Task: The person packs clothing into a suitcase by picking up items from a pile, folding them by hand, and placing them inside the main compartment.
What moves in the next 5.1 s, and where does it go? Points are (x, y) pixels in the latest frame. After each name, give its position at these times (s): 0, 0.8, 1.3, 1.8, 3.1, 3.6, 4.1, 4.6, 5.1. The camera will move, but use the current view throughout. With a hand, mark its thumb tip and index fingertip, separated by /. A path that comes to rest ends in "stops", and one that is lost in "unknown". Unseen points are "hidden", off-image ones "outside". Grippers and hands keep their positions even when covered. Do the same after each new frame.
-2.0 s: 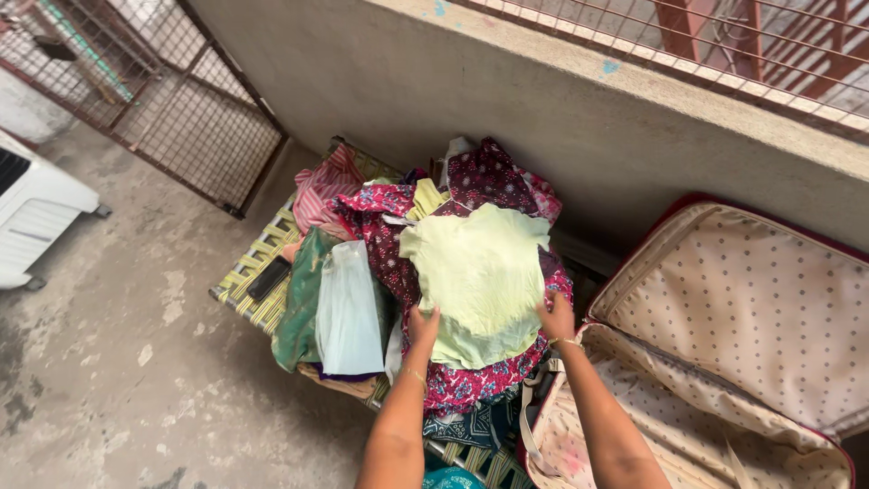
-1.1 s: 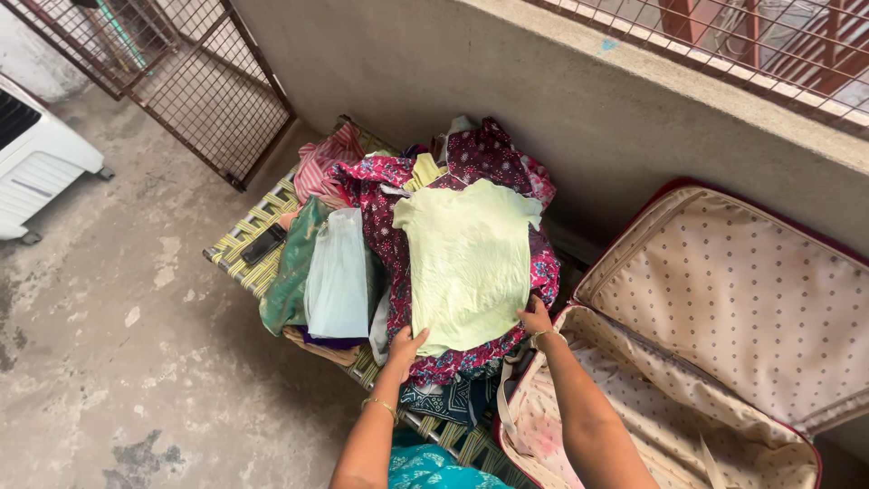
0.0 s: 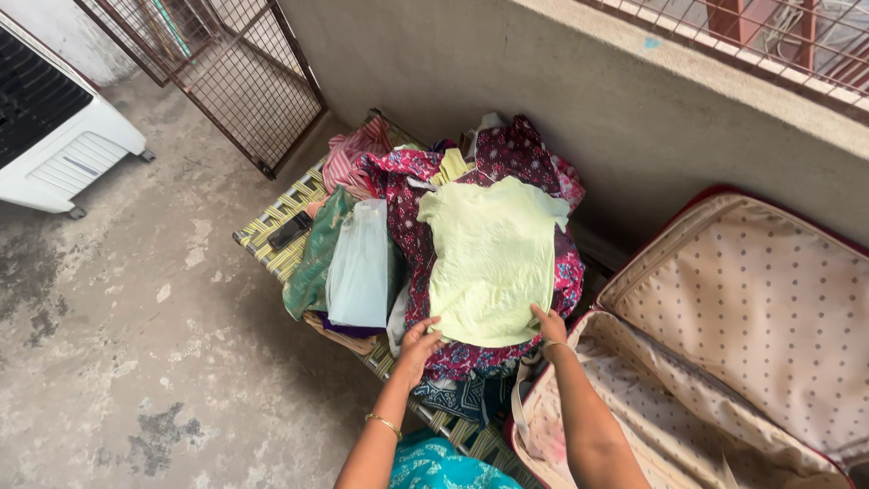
pale yellow-green T-shirt: (493, 261) (501, 265) (500, 263) (503, 278) (491, 223) (492, 223) (488, 221) (493, 221) (495, 232)
left hand: (441, 333)/(442, 320) (437, 336)/(433, 327) (426, 318)/(420, 313) (416, 339)/(415, 325) (436, 228)/(430, 227) (445, 255)/(440, 251) (432, 252)/(430, 246) (439, 243)/(437, 241) (445, 258)/(438, 251)
right hand: (529, 299)/(527, 303) (571, 331)/(578, 309) (592, 333)/(591, 321) (601, 350)/(598, 334) (564, 232)/(564, 221) (546, 253)/(550, 242) (553, 247)/(552, 239) (542, 242)/(547, 237) (542, 264)/(552, 255)

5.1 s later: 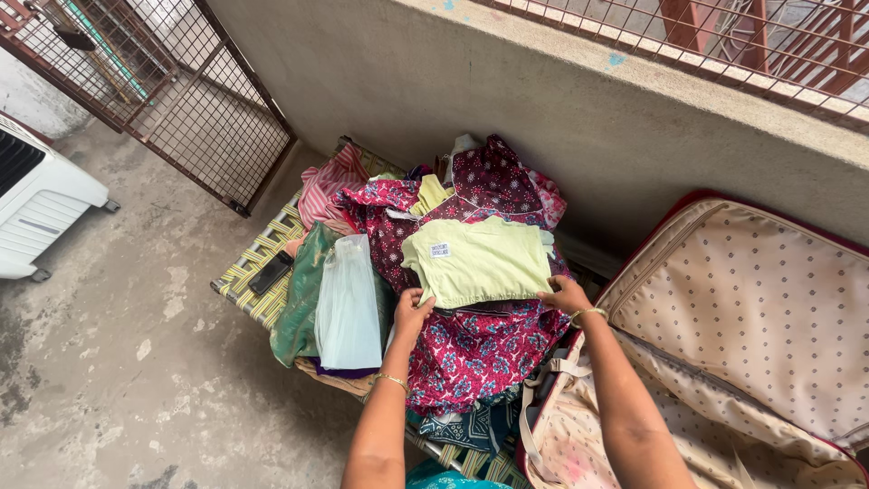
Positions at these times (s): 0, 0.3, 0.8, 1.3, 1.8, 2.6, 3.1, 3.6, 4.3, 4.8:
pale yellow-green T-shirt: (481, 262) (479, 257) (502, 276) (493, 217) (487, 275) (486, 272) (513, 274) (479, 267) (462, 277) (462, 278)
left hand: (433, 295)/(424, 287) (412, 278)/(413, 269) (409, 237)/(404, 232) (409, 248)/(401, 233) (427, 309)/(420, 299) (431, 309)/(426, 275) (460, 315)/(447, 278) (425, 260)/(446, 258) (416, 270)/(396, 263) (461, 284)/(457, 271)
right hand: (533, 291)/(542, 280) (555, 258)/(562, 253) (590, 238)/(594, 224) (587, 251)/(597, 233) (549, 300)/(553, 292) (546, 283)/(548, 254) (575, 282)/(578, 248) (470, 304)/(460, 266) (474, 290)/(486, 273) (473, 294)/(484, 260)

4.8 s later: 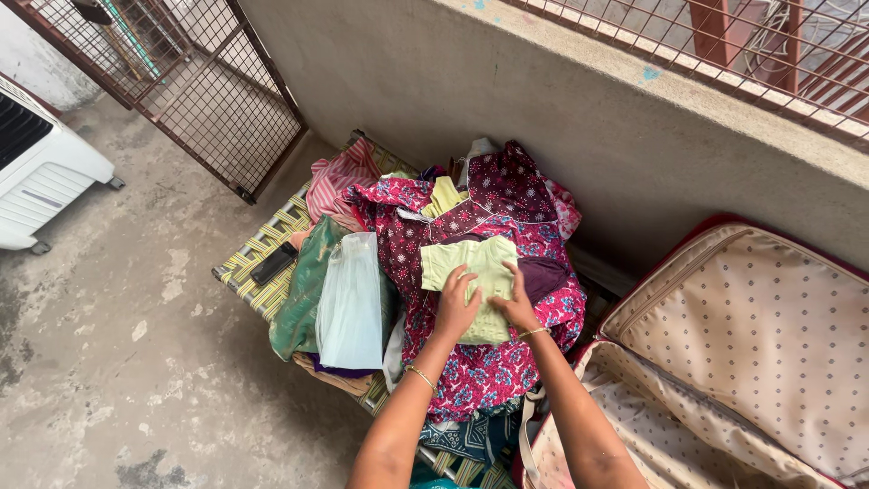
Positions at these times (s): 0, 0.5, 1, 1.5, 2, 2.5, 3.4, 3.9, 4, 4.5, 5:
pale yellow-green T-shirt: (477, 283) (485, 288) (509, 331) (622, 421) outside outside (636, 435) stops
dark purple garment: (538, 276) (538, 276) (538, 276) (538, 276) (538, 276) (538, 276) (538, 276) (538, 276) (538, 276) (538, 276) (513, 279)
left hand: (480, 290)/(476, 276) (457, 285)/(467, 262) (478, 319)/(509, 297) (611, 395)/(655, 392) outside outside outside/(643, 480) (584, 469)/(591, 451) (563, 453)/(568, 435) (469, 338)/(458, 317) (451, 279)/(448, 288)
right hand: (490, 300)/(503, 266) (450, 316)/(451, 260) (547, 322)/(590, 293) outside/(734, 451) outside outside outside outside/(697, 481) (665, 485)/(679, 458) (561, 386)/(563, 363) (518, 355)/(518, 337)

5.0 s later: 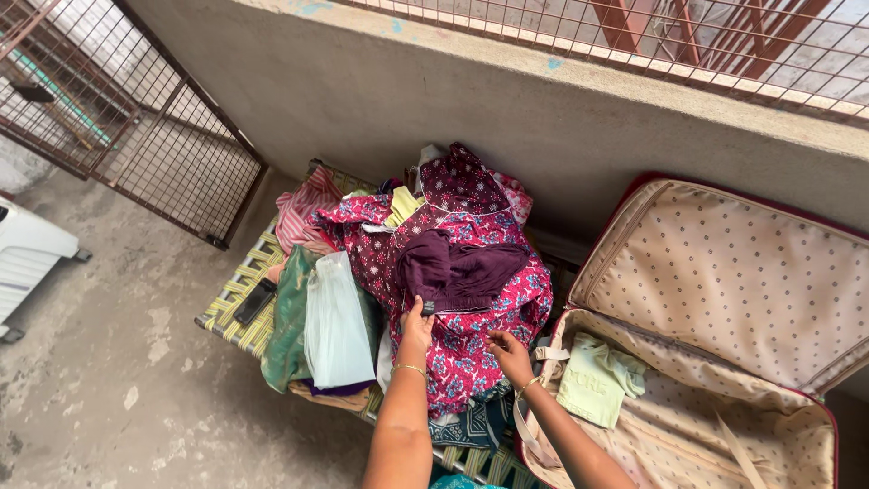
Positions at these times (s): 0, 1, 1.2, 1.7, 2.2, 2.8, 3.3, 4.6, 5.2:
dark purple garment: (458, 270) (533, 331) (586, 376) (656, 388) (667, 408) (681, 435) (702, 423) (675, 474) (647, 452)
left hand: (417, 286)/(417, 294) (552, 356)/(528, 300) (571, 349)/(584, 333) (665, 375)/(659, 359) outside (671, 447)/(670, 433) (712, 453)/(708, 410) outside/(760, 443) (644, 457)/(621, 410)
right hand: (486, 340)/(484, 325) (573, 350)/(574, 330) (622, 384)/(625, 357) (735, 440)/(735, 416) (756, 460)/(791, 436) outside/(848, 470) outside outside/(809, 463) outside/(821, 481)

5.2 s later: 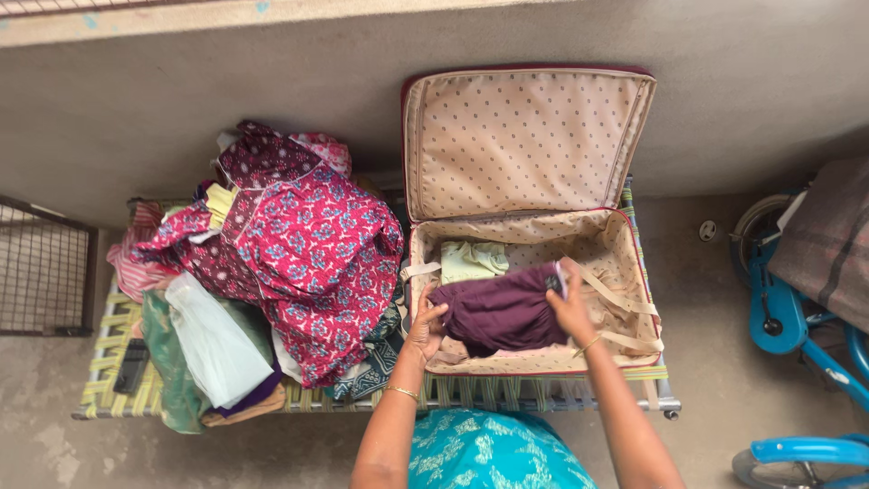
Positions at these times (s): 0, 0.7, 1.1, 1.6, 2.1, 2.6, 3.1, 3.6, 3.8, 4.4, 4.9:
dark purple garment: (500, 310) (486, 337) (470, 336) stops
pink floral dress: (304, 240) (304, 240) (304, 240) (304, 240) (304, 240) (286, 247) (276, 248) (284, 258) (289, 267) (337, 255) (345, 237)
small olive-yellow garment: (220, 204) (220, 204) (220, 204) (220, 204) (220, 204) (220, 204) (220, 204) (223, 215) (227, 214) (242, 243) (205, 235)
left hand: (448, 310)/(431, 285) (459, 335)/(461, 315) (452, 367)/(438, 359) (398, 337)/(391, 325) (301, 313)/(294, 302) (271, 268)/(255, 265) (282, 266)/(282, 254) (262, 289)/(297, 282) (287, 283)/(300, 276) (345, 291)/(364, 265) (250, 234)/(277, 229)
right hand: (548, 293)/(563, 262) (504, 352)/(502, 323) (481, 368)/(485, 367) (428, 343)/(427, 329) (347, 305)/(344, 294) (320, 286)/(317, 276) (295, 260)/(295, 252) (309, 274)/(306, 248) (315, 297)/(312, 295) (409, 220)/(395, 214) (467, 178)/(431, 175)

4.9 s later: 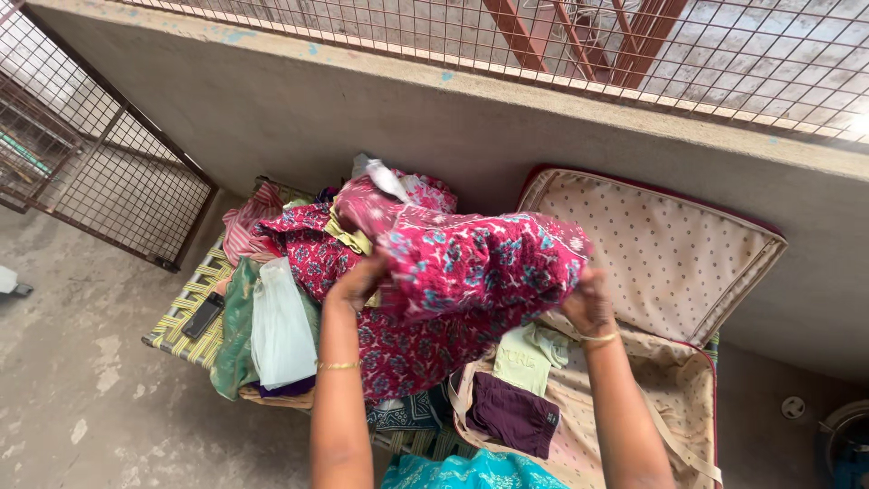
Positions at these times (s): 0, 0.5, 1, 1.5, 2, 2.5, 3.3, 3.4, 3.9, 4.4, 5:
pink floral dress: (452, 278) (438, 279) (448, 294) (447, 252) (400, 149) (433, 334) (387, 222) (404, 256) (435, 315) (411, 187) (419, 257)
small olive-yellow garment: (349, 236) (357, 242) (381, 282) (365, 264) (359, 258) (362, 303) (370, 411) stops
left hand: (394, 252)/(410, 253) (422, 264)/(420, 264) (401, 186)/(406, 182) (335, 168)/(334, 166) (203, 94)/(174, 70) (365, 389)/(357, 404) (208, 282)/(223, 307) (267, 322)/(273, 343) (315, 393)/(320, 374) (184, 193)/(170, 187) (294, 330)/(286, 339)
right hand: (602, 273)/(565, 257) (544, 268)/(538, 281) (568, 260)/(551, 255) (595, 207)/(585, 204) (586, 89)/(586, 87) (544, 370)/(543, 369) (545, 229)/(553, 229) (537, 273)/(547, 281) (553, 334)/(556, 323) (597, 129)/(602, 130) (553, 305)/(561, 306)

